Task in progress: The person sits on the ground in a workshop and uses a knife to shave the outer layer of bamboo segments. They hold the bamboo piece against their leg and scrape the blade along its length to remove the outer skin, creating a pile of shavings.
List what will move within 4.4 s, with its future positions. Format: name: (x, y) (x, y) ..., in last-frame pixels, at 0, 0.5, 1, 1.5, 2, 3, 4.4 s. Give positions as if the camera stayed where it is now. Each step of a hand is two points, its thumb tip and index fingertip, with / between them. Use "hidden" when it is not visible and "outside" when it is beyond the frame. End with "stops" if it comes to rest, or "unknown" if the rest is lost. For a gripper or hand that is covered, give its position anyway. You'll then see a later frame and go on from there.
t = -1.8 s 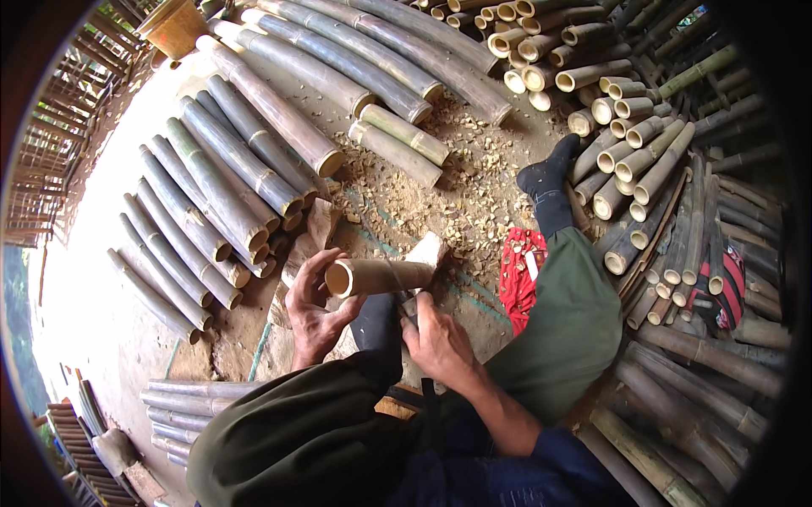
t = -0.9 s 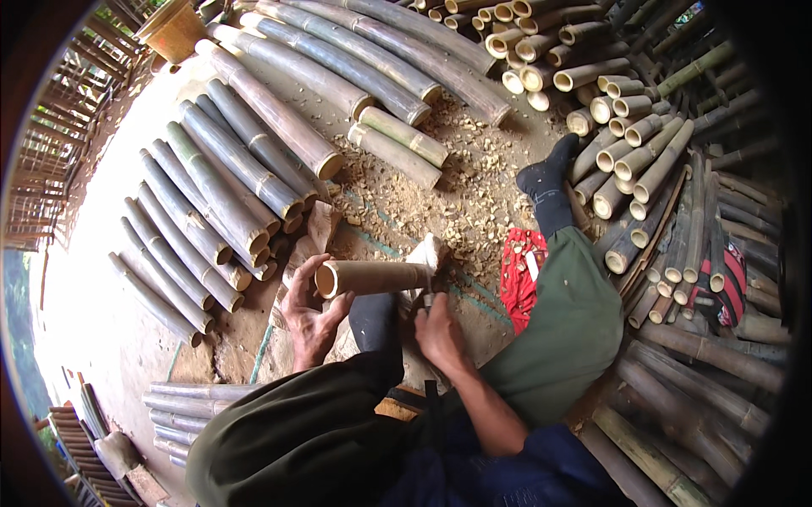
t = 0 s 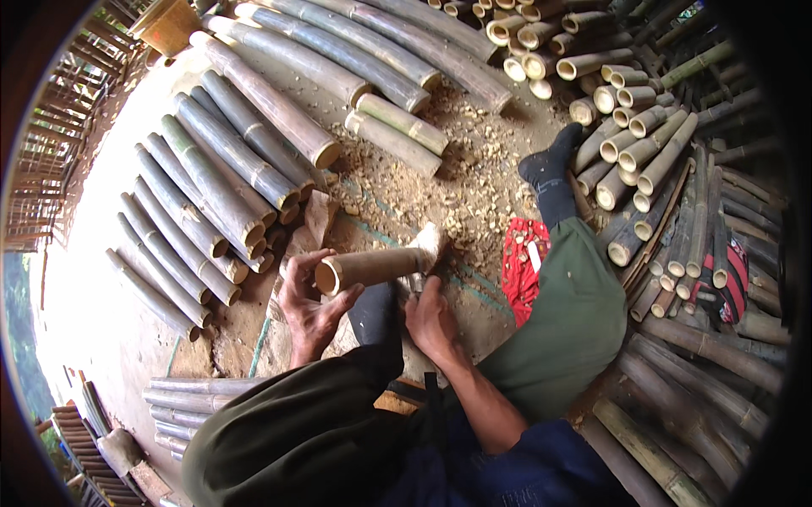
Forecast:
long knife with dark handle: (417, 271) (415, 265) (433, 259) (417, 280) (421, 276) (432, 247) (424, 263)
short pale shaved bamboo tube: (372, 267) (369, 261) (380, 271) (376, 268) (378, 273) (390, 268) (357, 149)
left hand: (364, 286)/(331, 253) (353, 277)/(324, 239) (368, 295)/(340, 253) (352, 295)/(333, 254) (355, 313)/(343, 269) (368, 300)/(377, 267) (386, 287)/(402, 293)
right hand: (410, 297)/(427, 288) (415, 303)/(431, 289) (425, 297)/(440, 289) (415, 302)/(428, 291) (420, 302)/(434, 288) (441, 291)/(454, 278) (528, 180)/(540, 172)

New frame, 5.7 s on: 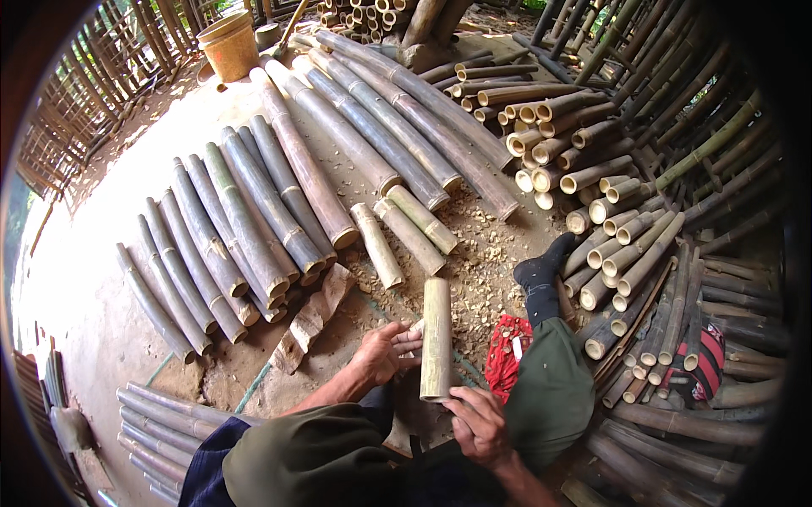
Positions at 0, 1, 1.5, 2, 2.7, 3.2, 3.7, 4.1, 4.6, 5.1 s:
long knife with dark handle: (417, 351) (417, 351) (417, 351) (417, 351) (417, 351) (417, 351) (417, 351) (417, 351) (434, 350) (428, 322)
short pale shaved bamboo tube: (377, 245) (377, 245) (377, 245) (377, 245) (377, 245) (380, 240) (525, 238) (528, 228) stops
short yellow-green bamboo tube: (436, 340) (385, 361) (380, 362) (390, 363) (376, 361) (385, 359) (381, 356) (335, 310) (362, 323) (364, 330)
short tan bamboo tube: (409, 236) (409, 236) (483, 251) (522, 235) (519, 219) (515, 224) stops
short greenish bamboo tube: (421, 219) (421, 219) (496, 247) (540, 245) (534, 229) (531, 242) stops
left hand: (405, 316)/(411, 323) (393, 351)/(394, 347) (388, 354)/(389, 348) (397, 354)/(402, 350) (383, 352)/(390, 347) (381, 351)/(392, 346) (375, 347)/(389, 344) (330, 303)/(326, 295) (358, 316)/(347, 305) (342, 303)/(333, 305)
right hand: (454, 419)/(450, 401) (414, 270)/(438, 215) (464, 270)/(486, 265) (531, 236)/(554, 254) (501, 243)/(513, 219) (377, 281)/(390, 277) (507, 249)/(508, 261) (447, 345)/(462, 342) (429, 388)/(432, 387) (427, 376)/(441, 354)

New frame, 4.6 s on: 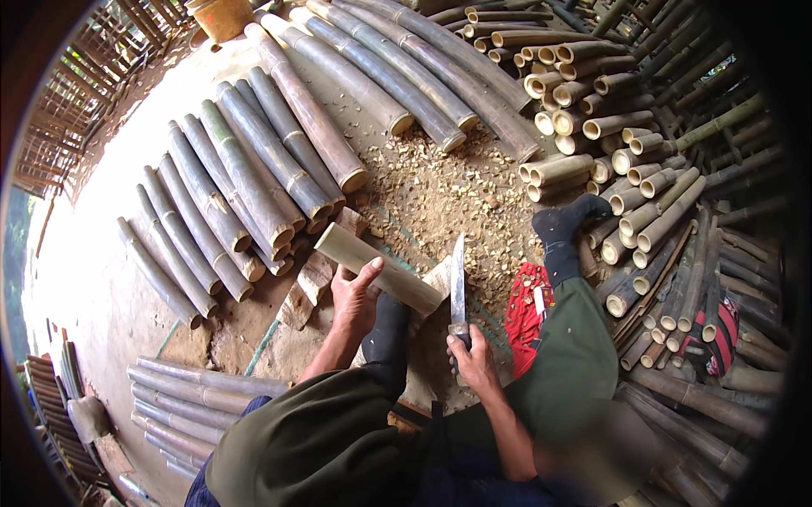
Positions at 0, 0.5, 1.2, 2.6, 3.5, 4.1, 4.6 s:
long knife with dark handle: (458, 298) (454, 266) (442, 274) (476, 276) (446, 287) (454, 261) (470, 280)
left hand: (375, 261)/(363, 250) (358, 247)/(349, 250) (374, 244)/(361, 245) (378, 253)/(365, 248) (381, 267)/(371, 251) (372, 250)/(359, 242) (383, 247)/(366, 238)
right hand: (451, 341)/(455, 339) (451, 327)/(466, 303) (445, 325)/(460, 323) (453, 320)/(469, 316) (448, 324)/(462, 322) (448, 321)/(465, 317) (449, 327)/(464, 326)

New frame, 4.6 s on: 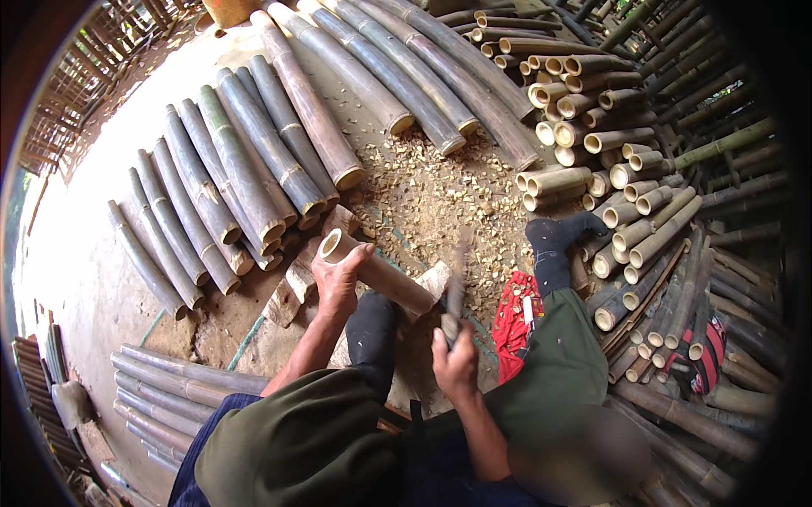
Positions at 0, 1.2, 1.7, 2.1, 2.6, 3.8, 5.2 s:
long knife with dark handle: (457, 286) (433, 288) (437, 283) (437, 288) (430, 272) (429, 270) (460, 278)
left hand: (370, 249)/(353, 238) (373, 243)/(348, 232) (372, 246)/(354, 233) (363, 252)/(348, 238) (361, 250)/(348, 236) (367, 255)/(349, 239) (373, 266)/(359, 250)

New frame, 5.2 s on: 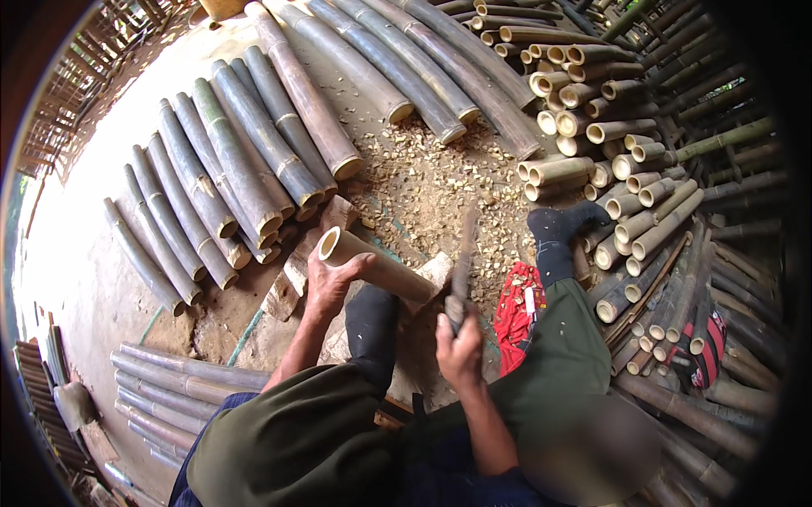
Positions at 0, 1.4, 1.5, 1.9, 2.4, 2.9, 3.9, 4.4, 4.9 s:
long knife with dark handle: (462, 269) (436, 285) (441, 268) (428, 269) (450, 266) (438, 281) (459, 274) (435, 265) (448, 266)
short yellow-green bamboo tube: (377, 266) (377, 277) (371, 278) (370, 278) (377, 283) (364, 272) (386, 248) (369, 272) (369, 272)
left hand: (373, 258)/(358, 241) (375, 271)/(354, 252) (369, 274)/(350, 253) (368, 278)/(348, 256) (383, 287)/(360, 260) (346, 289)/(345, 290) (380, 227)/(370, 213) (347, 238)/(336, 237) (356, 245)/(347, 240)
right hand: (438, 315)/(451, 315) (432, 328)/(445, 327) (436, 321)/(449, 319) (429, 323)/(446, 322) (439, 323)/(455, 324) (428, 331)/(445, 308) (440, 321)/(452, 316) stops

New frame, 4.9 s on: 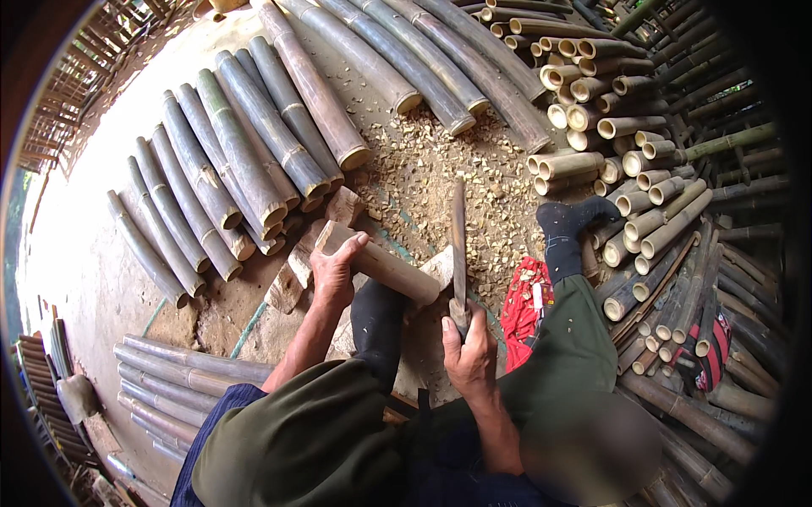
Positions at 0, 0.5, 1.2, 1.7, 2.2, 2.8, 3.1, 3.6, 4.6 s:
long knife with dark handle: (459, 260) (444, 276) (469, 242) (473, 267) (452, 291) (443, 255) (448, 275) (445, 261) (474, 262)
left hand: (365, 236)/(355, 230) (371, 247)/(362, 232) (365, 247)/(353, 235) (365, 260)/(355, 242) (373, 274)/(365, 244) (372, 244)/(355, 236) (378, 246)/(360, 234) (375, 254)/(361, 233) (370, 229)/(353, 220)

